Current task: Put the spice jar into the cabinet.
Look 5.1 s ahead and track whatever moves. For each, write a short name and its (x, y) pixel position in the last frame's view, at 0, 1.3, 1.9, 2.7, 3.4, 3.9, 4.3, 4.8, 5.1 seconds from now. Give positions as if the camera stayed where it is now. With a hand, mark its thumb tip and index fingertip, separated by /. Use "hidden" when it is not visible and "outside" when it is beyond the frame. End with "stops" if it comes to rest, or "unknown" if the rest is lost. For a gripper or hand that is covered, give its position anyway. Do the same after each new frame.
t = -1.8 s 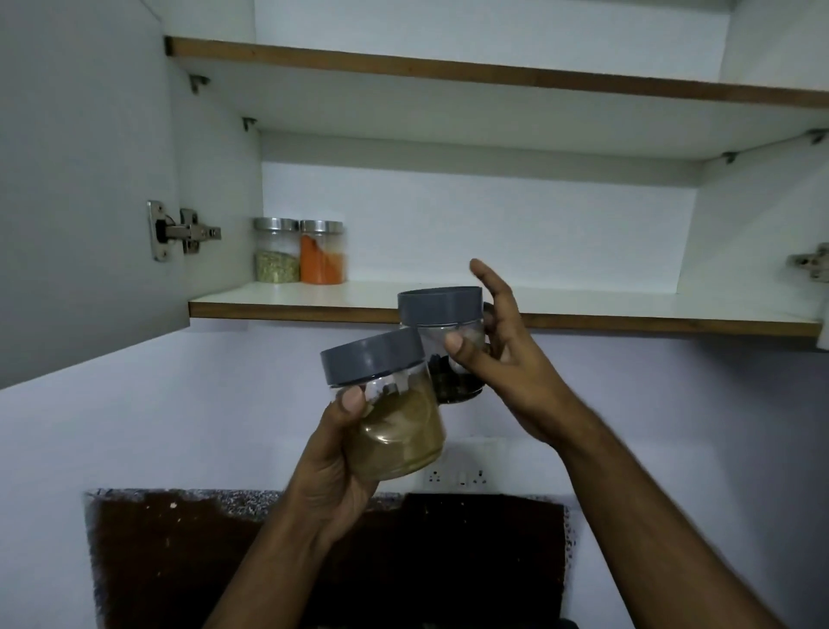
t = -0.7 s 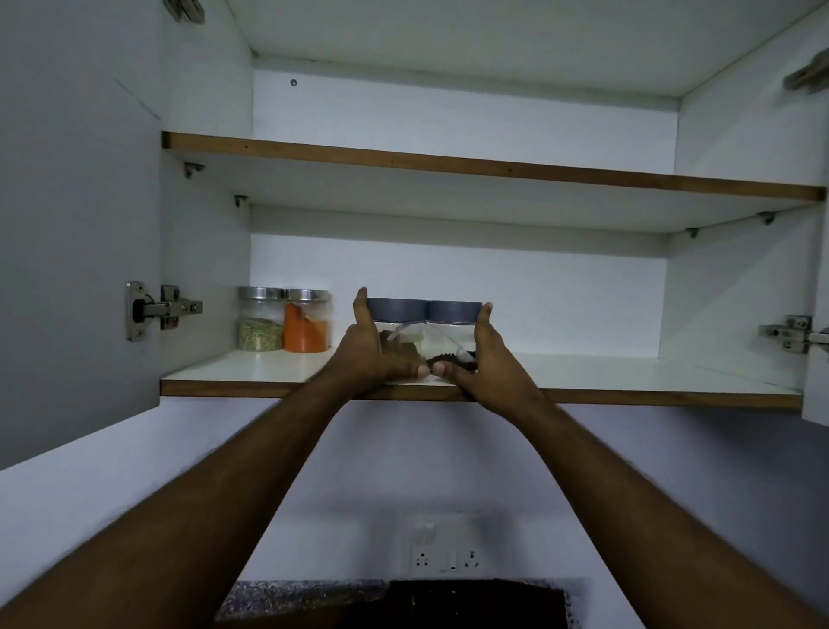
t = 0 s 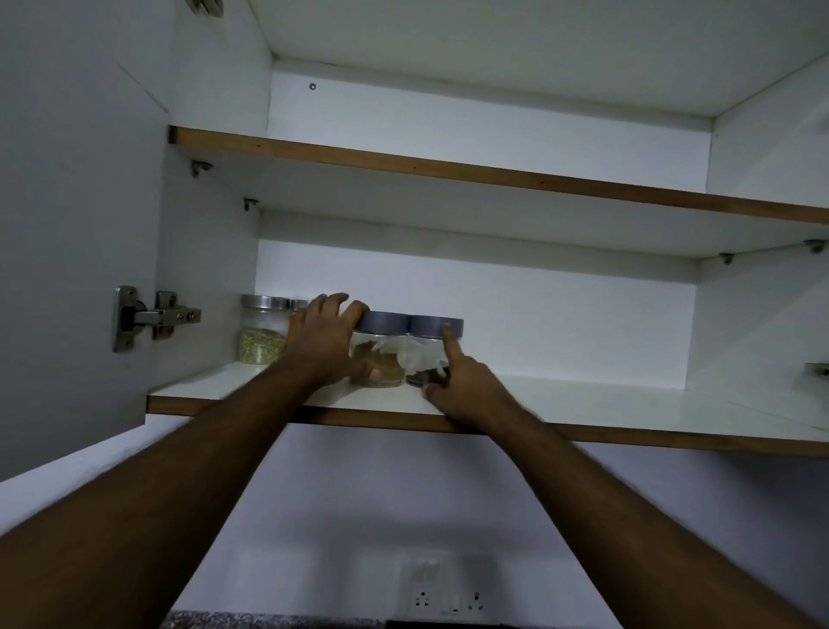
grey-lidded jar of tan powder: (380, 349) (358, 342) (358, 364) stops
grey-lidded jar of dark spice: (433, 351) (401, 343) (409, 372) stops
left hand: (378, 372)/(364, 310) (376, 350)/(374, 292) (460, 524)/(449, 448) outside outside outside outside outside outside
right hand: (424, 384)/(446, 321) (390, 375)/(425, 332) (457, 477)/(463, 423) outside outside outside outside outside outside

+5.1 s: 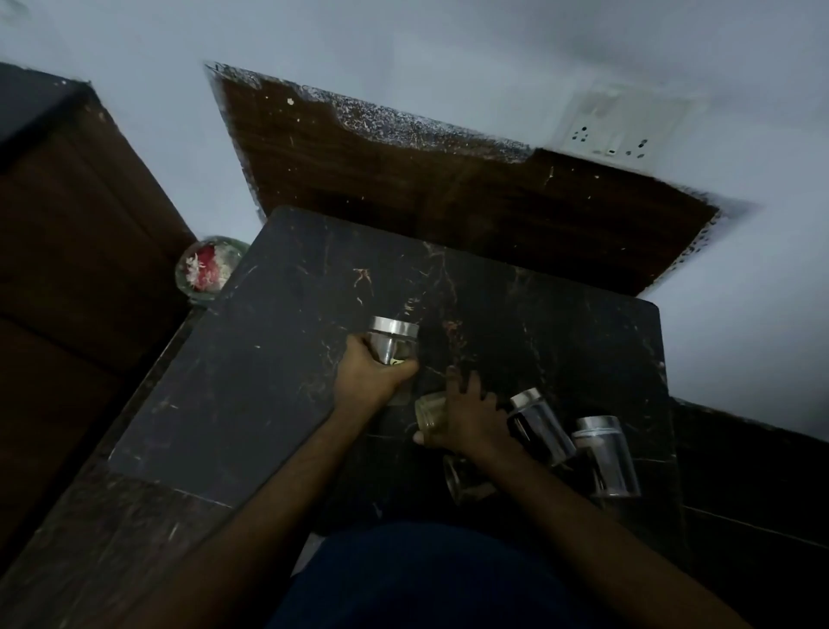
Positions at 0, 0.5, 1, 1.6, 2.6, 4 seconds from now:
steel-lidded cinnamon jar with yellow label: (391, 355) (385, 329) (407, 295) (433, 299) outside outside
grey-lidded jar of brown powder with green label: (440, 415) (450, 330) (479, 316) (500, 303) outside outside
left hand: (417, 362)/(377, 341) (392, 313)/(403, 315) (408, 283)/(428, 280) (431, 286)/(458, 279) outside unknown
right hand: (415, 437)/(451, 370) (455, 339)/(470, 287) (513, 291)/(496, 290) (529, 286)/(517, 274) outside unknown

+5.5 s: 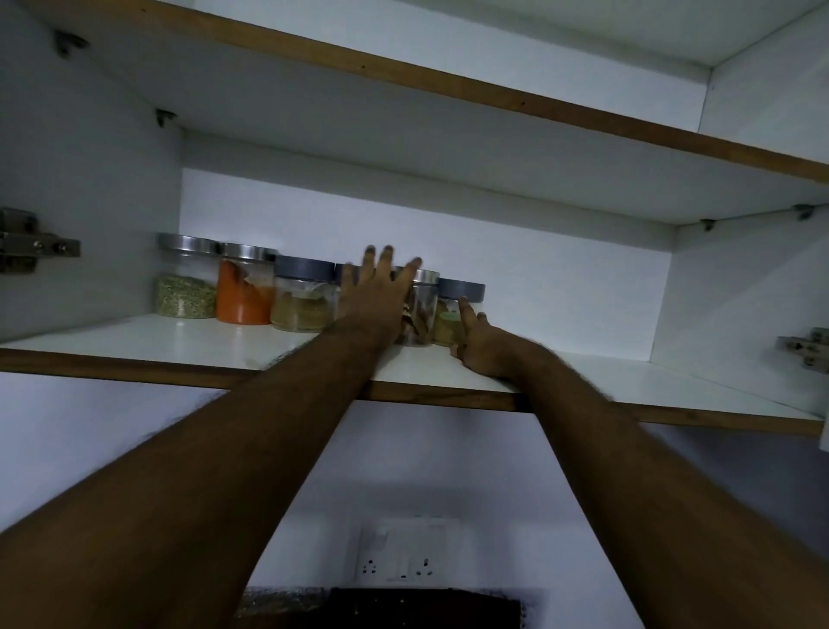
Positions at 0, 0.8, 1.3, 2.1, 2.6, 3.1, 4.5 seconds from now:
left hand: (410, 326)/(412, 251) (418, 336)/(431, 269) (460, 357)/(447, 344) outside outside outside outside
right hand: (453, 348)/(463, 297) (457, 350)/(485, 299) (450, 349)/(470, 328) outside outside outside outside

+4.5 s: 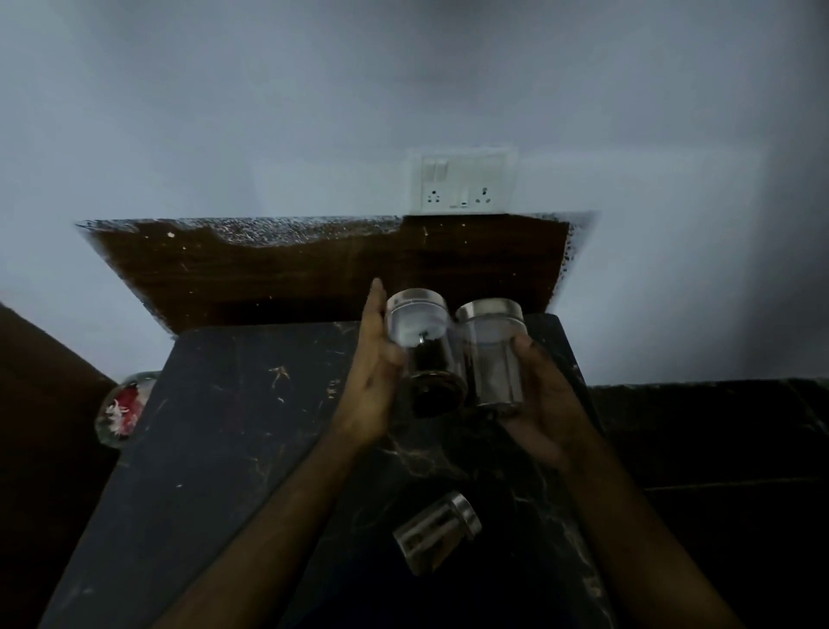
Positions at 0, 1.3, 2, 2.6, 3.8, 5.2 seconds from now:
steel-lidded jar with a little dark spice: (425, 351) (531, 90) outside outside outside outside
steel-lidded jar of dark whole spice: (494, 355) (683, 103) outside outside outside outside
left hand: (430, 341)/(382, 285) (524, 82)/(521, 47) unknown
right hand: (507, 339)/(473, 332) (649, 109)/(712, 27) outside outside outside outside

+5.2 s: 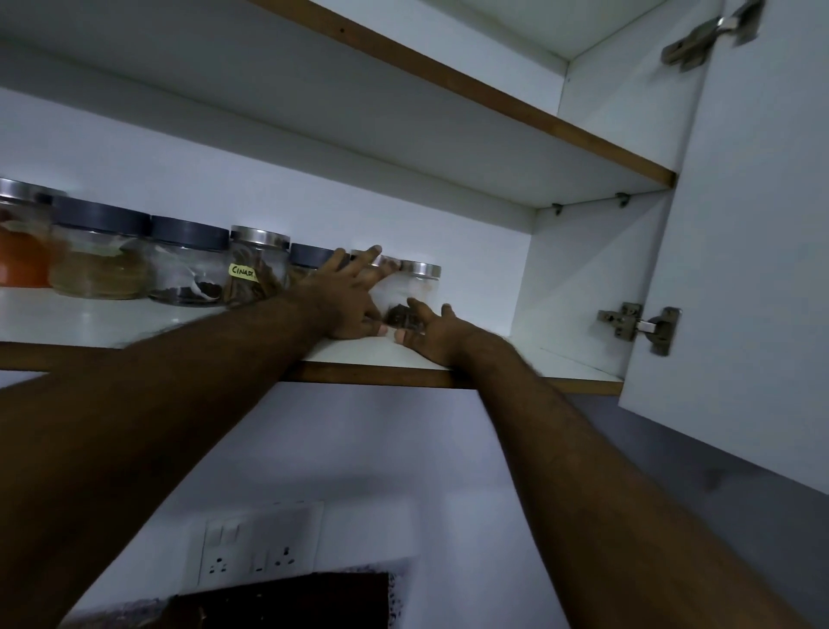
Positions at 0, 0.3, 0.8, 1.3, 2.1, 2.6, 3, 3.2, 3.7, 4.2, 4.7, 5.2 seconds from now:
steel-lidded jar with pink label: hidden hidden hidden hidden hidden outside outside outside (500, 398) (509, 319) (484, 314) (470, 304)
left hand: (387, 326)/(387, 309) (387, 334)/(408, 312) (356, 541)/(344, 450) outside unknown
right hand: (394, 333)/(412, 299) (401, 332)/(418, 317) (366, 496)/(381, 444) outside unknown

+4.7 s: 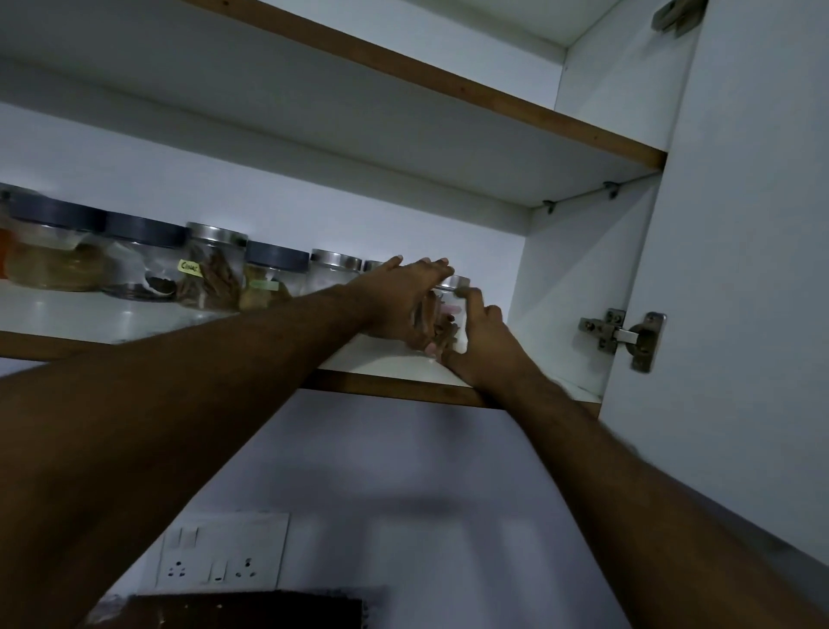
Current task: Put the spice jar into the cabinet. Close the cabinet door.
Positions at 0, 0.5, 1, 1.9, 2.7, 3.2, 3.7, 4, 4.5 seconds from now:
steel-lidded jar with pink label: (444, 318) (439, 308) (432, 308) (422, 303) (422, 303) (422, 303) (422, 303) hidden hidden
wooden cabinet door with white inner face: (738, 266) (738, 266) (738, 266) (738, 266) hidden hidden hidden outside (484, 44)
left hand: (438, 351)/(448, 265) (430, 336)/(436, 266) (417, 343)/(409, 313) (622, 470)/(657, 280) unknown
right hand: (425, 345)/(456, 286) (419, 341)/(419, 310) (422, 343)/(426, 323) (640, 420)/(694, 334) unknown

